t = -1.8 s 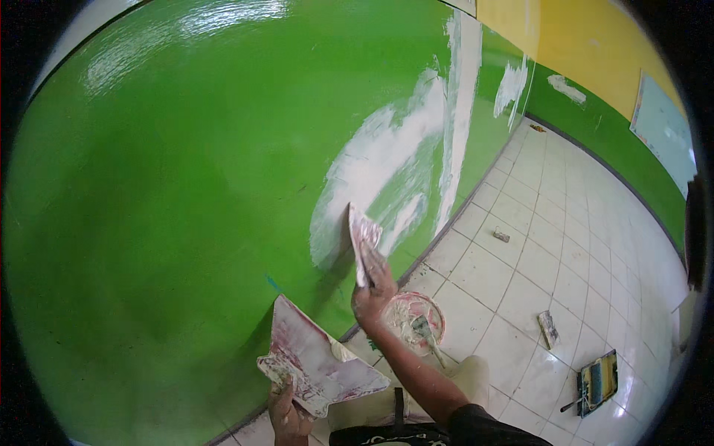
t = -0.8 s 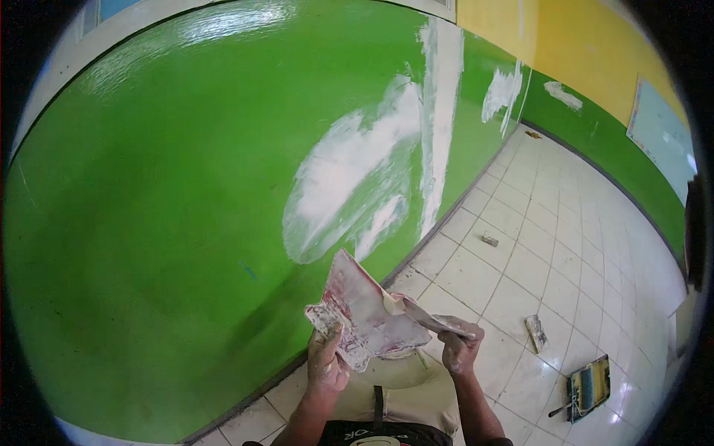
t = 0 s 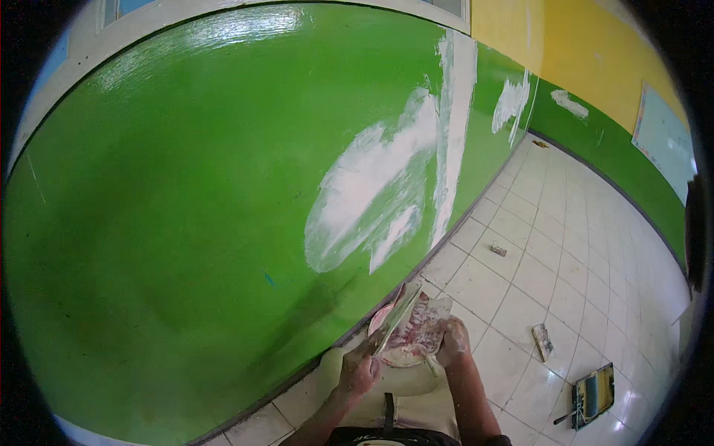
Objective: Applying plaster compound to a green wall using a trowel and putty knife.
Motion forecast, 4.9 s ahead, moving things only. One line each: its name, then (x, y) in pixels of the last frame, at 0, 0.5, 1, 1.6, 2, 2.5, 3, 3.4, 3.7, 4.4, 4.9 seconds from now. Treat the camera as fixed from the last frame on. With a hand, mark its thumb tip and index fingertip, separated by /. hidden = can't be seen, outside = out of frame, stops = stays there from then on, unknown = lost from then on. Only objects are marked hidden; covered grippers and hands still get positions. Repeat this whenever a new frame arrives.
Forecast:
large plaster-covered scraper: (396, 319) (370, 346) (350, 352) (343, 352) (348, 353) (353, 361) (341, 351) (345, 364) (347, 352) stops
smaller red putty scraper: (425, 321) (438, 243) (439, 102) (437, 129) (386, 131) (312, 254) (417, 131) (320, 257) (344, 258) (339, 211) (443, 135)
left hand: (381, 354)/(377, 339) (361, 365)/(357, 350) (345, 366)/(341, 362) (337, 366)/(333, 368) (340, 367)/(337, 366) (346, 367)/(341, 365) (337, 367)/(334, 365) stops
right hand: (438, 323)/(430, 316) (469, 255)/(459, 252) (443, 128)/(443, 107) (444, 155)/(440, 148) (389, 175)/(391, 144) (345, 284)/(339, 259) (426, 161)/(424, 142) (341, 295)/(329, 272) (370, 283)/(364, 269) (367, 256)/(353, 230) (445, 175)/(444, 149)

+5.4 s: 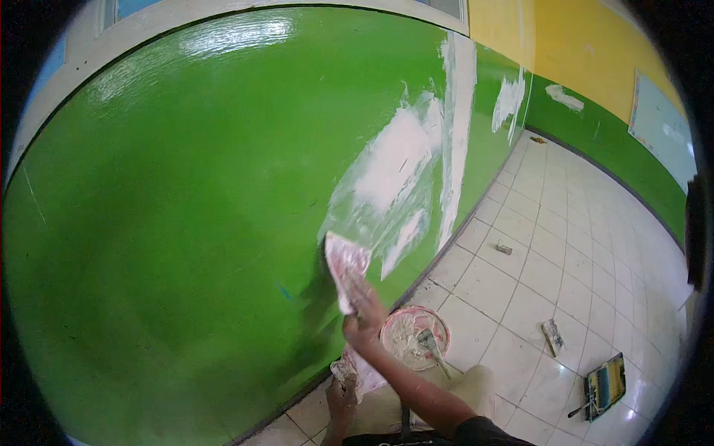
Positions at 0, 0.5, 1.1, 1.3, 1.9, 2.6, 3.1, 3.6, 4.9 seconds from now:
large plaster-covered scraper: (357, 371) (362, 361) (367, 356) (360, 364) (353, 366) (356, 367) (350, 361) (389, 330) (391, 318)
smaller red putty scraper: (346, 266) (390, 270) (320, 281) (380, 281) (385, 260) (350, 217) (348, 283) (443, 326) (450, 344)
left hand: (354, 376)/(349, 372) (355, 377)/(350, 373) (356, 379)/(353, 383) (357, 378)/(354, 385) (349, 380)/(348, 380) (354, 378)/(352, 382) (347, 371)/(345, 365) (373, 343)/(371, 328) (383, 333)/(380, 321)
right hand: (357, 304)/(347, 283) (398, 299)/(394, 287) (335, 325)/(322, 297) (382, 304)/(383, 286) (387, 266)/(387, 262) (334, 247)/(341, 231) (377, 318)/(374, 305) (466, 333)/(462, 329) (469, 342)/(456, 339)

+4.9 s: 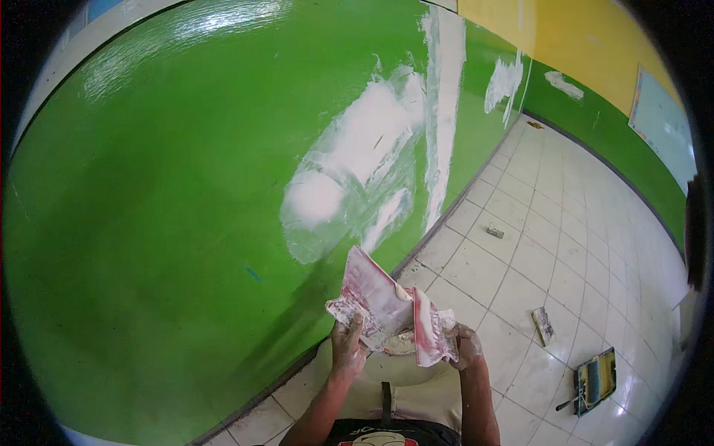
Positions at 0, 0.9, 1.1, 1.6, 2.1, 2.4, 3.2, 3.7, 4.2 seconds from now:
large plaster-covered scraper: (367, 301) (382, 309) (382, 309) (359, 300) (413, 327) (406, 330) (335, 336) (334, 335) (347, 331)
smaller red putty scraper: (432, 329) (437, 314) (434, 319) (460, 314) (436, 323) (440, 319) (358, 210) (363, 267) (299, 272)
left hand: (359, 317)/(357, 304) (365, 322)/(362, 305) (364, 322)/(362, 305) (349, 319)/(345, 307) (381, 363)/(395, 340) (375, 365)/(390, 344) (330, 352)/(328, 352) stops
right hand: (452, 328)/(438, 324) (451, 337)/(446, 326) (448, 341)/(443, 325) (480, 327)/(479, 321) (445, 325)/(441, 323) (458, 326)/(455, 322) (352, 258)/(357, 232) (359, 296)/(367, 267) (304, 319)/(305, 286)

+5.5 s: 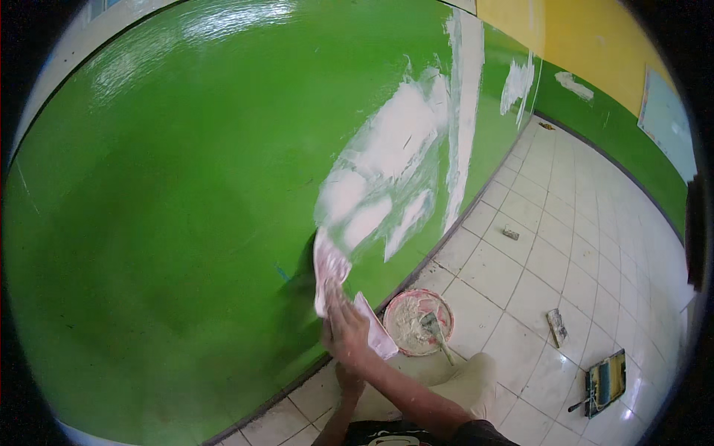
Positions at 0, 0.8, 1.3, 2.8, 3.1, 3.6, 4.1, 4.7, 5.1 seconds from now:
large plaster-covered scraper: (375, 332) (359, 330) (366, 338) (357, 347) (374, 325) (403, 314) (409, 313) (410, 310) (415, 311)
smaller red putty scraper: (329, 265) (380, 265) (377, 220) (367, 242) (332, 302) (474, 301) (460, 321) (494, 307) (505, 296)
left hand: (363, 352)/(355, 347) (361, 349)/(357, 348) (362, 351)/(360, 351) (364, 353)/(358, 348) (353, 350)/(351, 340) (384, 323)/(384, 306) (391, 320)/(389, 304) (394, 318)/(390, 302) (396, 320)/(396, 303)
right hand: (338, 315)/(342, 282) (384, 296)/(387, 274) (371, 265)/(374, 240) (359, 289)/(366, 261) (347, 344)/(348, 319) (488, 327)/(488, 318) (477, 340)/(468, 323) (521, 323)/(515, 320) (514, 325)/(510, 328)

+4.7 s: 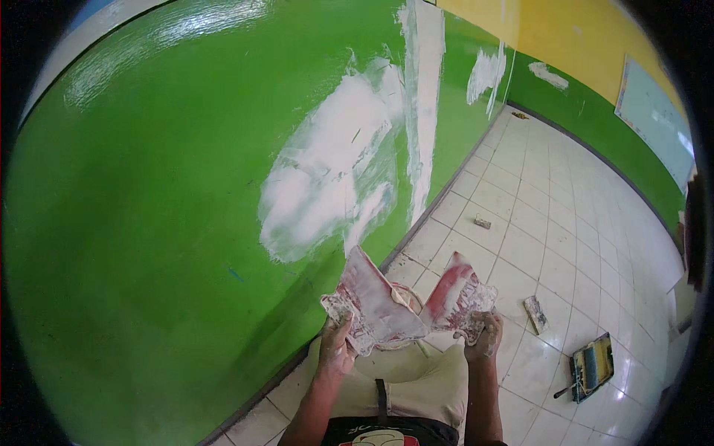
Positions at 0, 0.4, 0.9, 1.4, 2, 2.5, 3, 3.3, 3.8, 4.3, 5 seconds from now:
large plaster-covered scraper: (368, 306) (373, 306) (373, 308) (357, 297) (367, 309) (386, 315) (373, 340) (352, 334) (349, 338) (350, 340) (345, 356)
smaller red putty scraper: (457, 299) (468, 288) (425, 316) (471, 309) (456, 303) (420, 325) (425, 286) (416, 216) (362, 157) (390, 165) (327, 254)
left hand: (351, 315)/(348, 299) (353, 317)/(354, 299) (354, 317)/(353, 301) (342, 311)/(340, 297) (351, 325)/(352, 317) (375, 339)/(373, 324) (364, 348)/(359, 343) (346, 349)/(343, 346) (341, 352)/(335, 348) (343, 354)/(341, 354) (346, 358)/(342, 357)
right hand: (488, 314)/(482, 311) (478, 317)/(475, 320) (442, 338)/(437, 331) (489, 327)/(481, 325) (474, 312)/(469, 316) (441, 332)/(438, 328) (449, 295)/(444, 293) (428, 242)/(427, 237) (363, 193)/(364, 170) (383, 199)/(390, 177) (338, 291)/(338, 265)

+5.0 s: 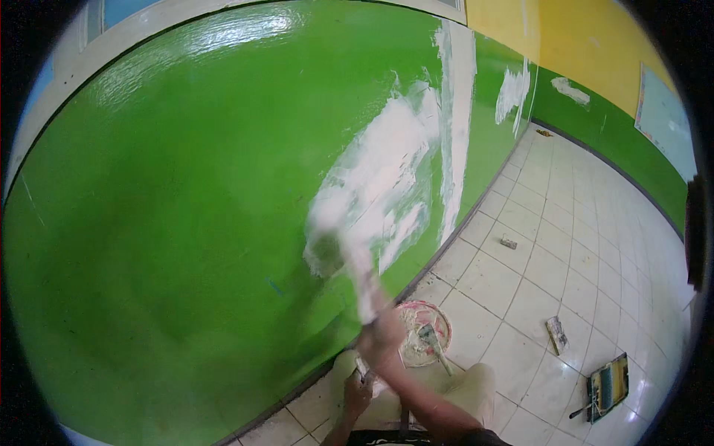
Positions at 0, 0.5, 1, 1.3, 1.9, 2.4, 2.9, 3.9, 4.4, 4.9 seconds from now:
large plaster-covered scraper: (368, 372) (377, 359) (389, 349) (378, 355) (373, 362) (372, 347) (375, 361) (382, 343) (394, 328) (379, 334)
smaller red putty scraper: (360, 273) (369, 197) (333, 294) (363, 168) (380, 252) (299, 275) (422, 227) (455, 324) (439, 334) (430, 331)
left hand: (369, 374)/(365, 373) (367, 370)/(363, 367) (372, 377)/(364, 366) (368, 368)/(364, 367) (368, 371)/(364, 371) (364, 371)/(360, 367) (363, 372)/(361, 371) (368, 354)/(368, 338) (377, 340)/(379, 321) (359, 350)/(363, 342)
right hand: (369, 309)/(371, 284) (370, 239)/(372, 213) (354, 324)/(351, 303) (368, 231)/(369, 199) (384, 287)/(383, 261) (325, 317)/(306, 293) (414, 248)/(416, 247) (464, 344)/(464, 335) (459, 347)/(455, 338) (448, 327)/(444, 325)

